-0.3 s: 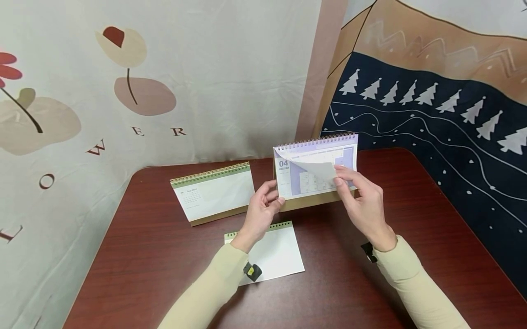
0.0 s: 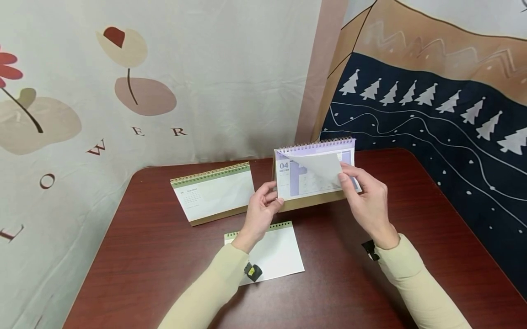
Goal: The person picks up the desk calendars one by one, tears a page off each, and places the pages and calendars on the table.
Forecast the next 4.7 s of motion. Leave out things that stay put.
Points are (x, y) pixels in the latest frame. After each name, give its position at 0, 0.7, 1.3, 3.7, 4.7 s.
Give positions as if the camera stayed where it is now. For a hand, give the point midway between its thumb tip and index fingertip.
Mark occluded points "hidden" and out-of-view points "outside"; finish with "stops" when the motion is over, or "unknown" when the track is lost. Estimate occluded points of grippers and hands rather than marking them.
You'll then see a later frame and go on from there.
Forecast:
purple desk calendar: (315, 175) (313, 180) (313, 185) (307, 185) (309, 180)
purple March calendar page: (324, 163) (327, 163) (331, 163) (467, 111) (377, 176)
left hand: (275, 193) (275, 194) (276, 198) (267, 201) (273, 195)
right hand: (333, 174) (342, 168) (349, 162) (476, 127) (398, 177)

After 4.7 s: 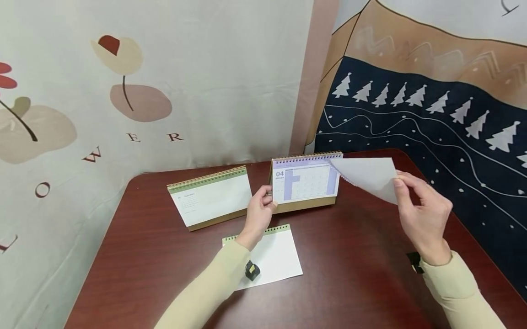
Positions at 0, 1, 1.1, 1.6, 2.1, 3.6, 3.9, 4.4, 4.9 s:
purple March calendar page: (371, 175) (326, 215) (324, 218) (335, 225) (331, 229) (326, 239) stops
right hand: (391, 177) (340, 218) (336, 223) (331, 242) (325, 250) (319, 265) (319, 266) (321, 269) (316, 267)

